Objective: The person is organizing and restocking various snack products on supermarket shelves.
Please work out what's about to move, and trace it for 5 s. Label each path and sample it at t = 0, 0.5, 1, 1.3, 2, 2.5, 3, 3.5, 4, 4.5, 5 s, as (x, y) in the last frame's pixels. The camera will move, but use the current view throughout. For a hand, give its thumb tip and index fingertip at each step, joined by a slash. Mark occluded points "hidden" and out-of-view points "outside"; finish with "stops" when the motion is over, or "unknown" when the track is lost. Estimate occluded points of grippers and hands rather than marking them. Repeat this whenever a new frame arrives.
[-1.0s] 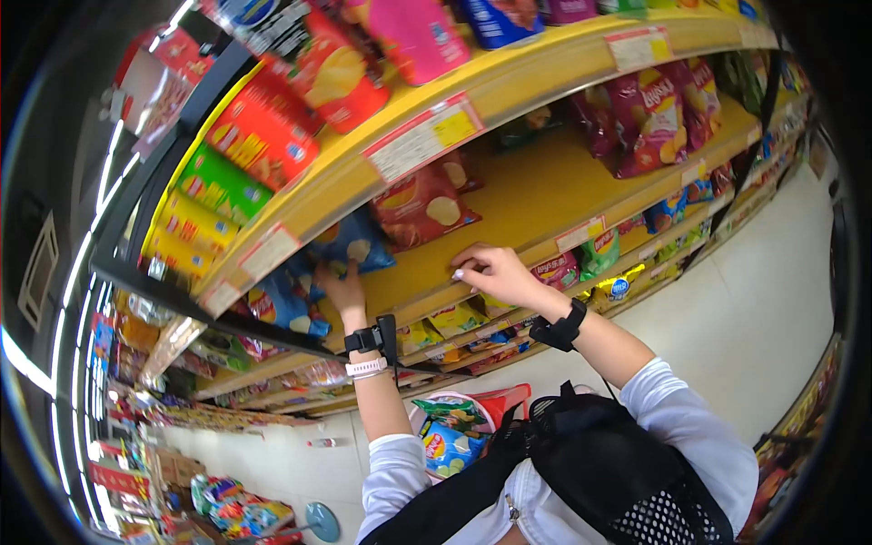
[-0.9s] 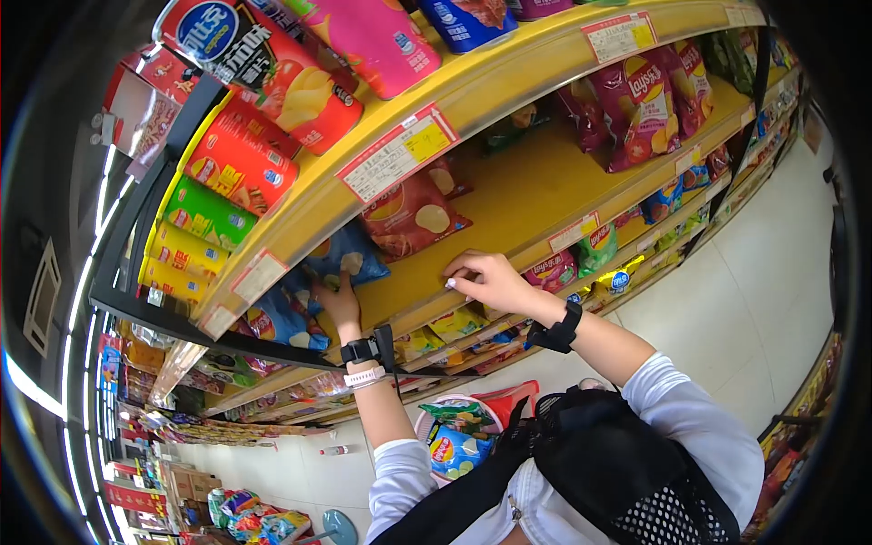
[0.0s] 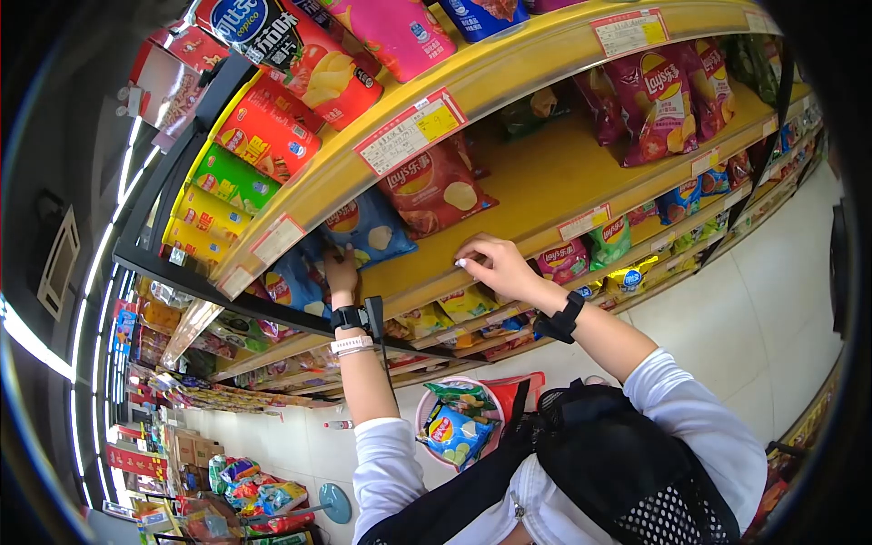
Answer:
blue Lay's lime chip bag: (365, 229) (374, 224) (356, 239) (336, 304) (395, 448) (365, 449) (405, 443) (401, 430) stops
blue Lay's lime chip bag: (454, 433) (454, 433) (454, 433) (454, 433) (454, 433) (453, 432) (458, 435) (453, 434) (463, 429) (430, 432) (384, 360)
left hand: (350, 240)/(338, 244) (348, 250)/(342, 249) (331, 266)/(328, 267) (319, 326)/(317, 327) (440, 448)/(437, 447) (467, 453)/(447, 446) (471, 458)/(461, 449) (460, 444)/(427, 447) (464, 435)/(443, 445) (431, 441)/(418, 439) (372, 383)/(356, 369)
right hand: (466, 260)/(464, 255) (467, 260)/(463, 255) (464, 259)/(461, 254) (457, 265)/(454, 256) (428, 414)/(424, 396) (399, 421)/(381, 409) (431, 415)/(416, 413) (441, 391)/(435, 386) (543, 345)/(546, 339) (495, 364)/(494, 354) (410, 369)/(406, 339)

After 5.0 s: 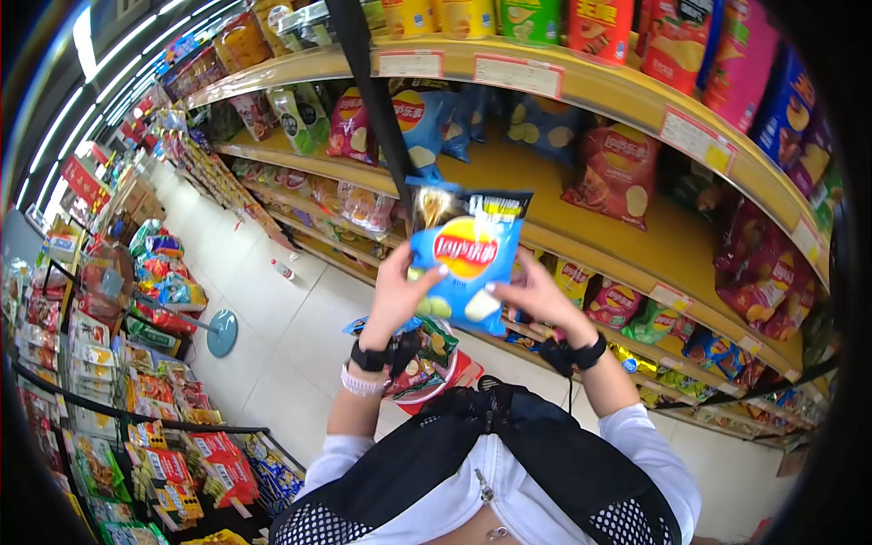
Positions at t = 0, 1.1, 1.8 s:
blue Lay's lime chip bag: (463, 255) (529, 134) hidden
red Lay's chip bag: (416, 373) (416, 373) (395, 360)
left hand: (445, 267)/(434, 241) (498, 187)/(490, 164) (386, 355)/(376, 356)
right hand: (491, 284)/(498, 255) (540, 193)/(554, 167) (507, 355)/(516, 343)

